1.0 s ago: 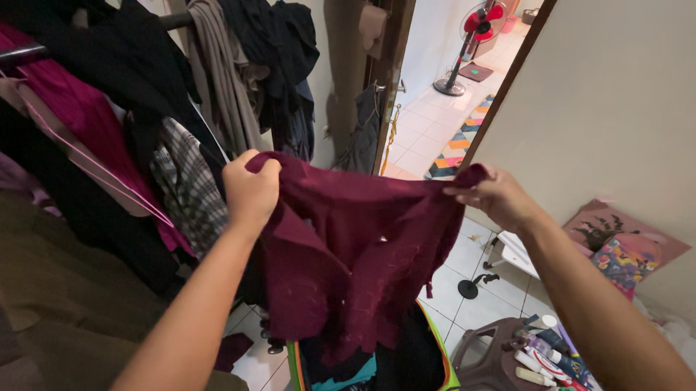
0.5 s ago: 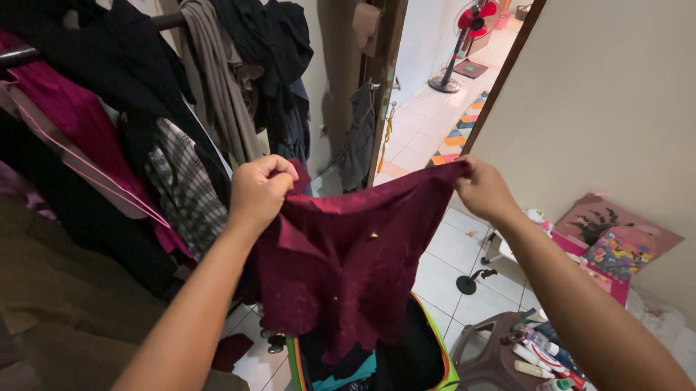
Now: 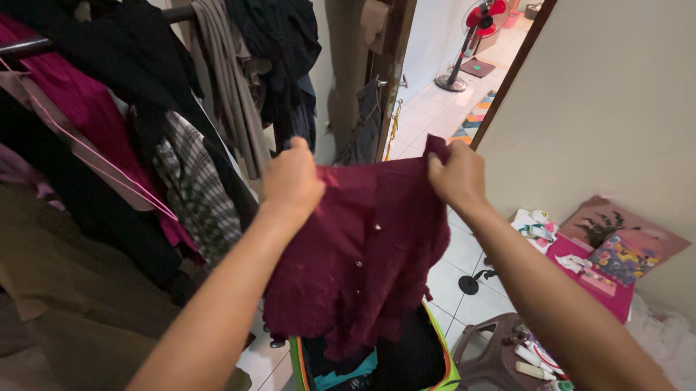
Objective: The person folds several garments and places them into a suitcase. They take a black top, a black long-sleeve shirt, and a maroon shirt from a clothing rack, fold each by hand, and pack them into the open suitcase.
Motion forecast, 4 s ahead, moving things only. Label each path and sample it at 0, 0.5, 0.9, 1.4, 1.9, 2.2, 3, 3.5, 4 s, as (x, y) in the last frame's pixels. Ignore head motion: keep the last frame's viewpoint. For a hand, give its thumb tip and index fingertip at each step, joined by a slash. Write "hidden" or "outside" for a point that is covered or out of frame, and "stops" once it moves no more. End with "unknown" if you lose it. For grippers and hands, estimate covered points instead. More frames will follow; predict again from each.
maroon shirt: (357, 252) (362, 260) (365, 252) (395, 217) (393, 218) (388, 239) (378, 230) (390, 184) (439, 197)
left hand: (311, 175)/(296, 153) (374, 152)/(366, 144) (397, 148)/(384, 126) (366, 143)/(371, 145) (402, 156)/(380, 156) (416, 173)/(387, 164) (335, 154)/(332, 167) (305, 102)/(311, 91) (303, 75)/(301, 73)
right hand: (432, 154)/(446, 156) (384, 164)/(383, 164) (387, 160)/(384, 156) (458, 99)/(444, 87) (441, 100)/(435, 101) (398, 130)/(401, 132) (456, 143)/(451, 148) (564, 70)/(559, 67) (682, 42)/(680, 36)

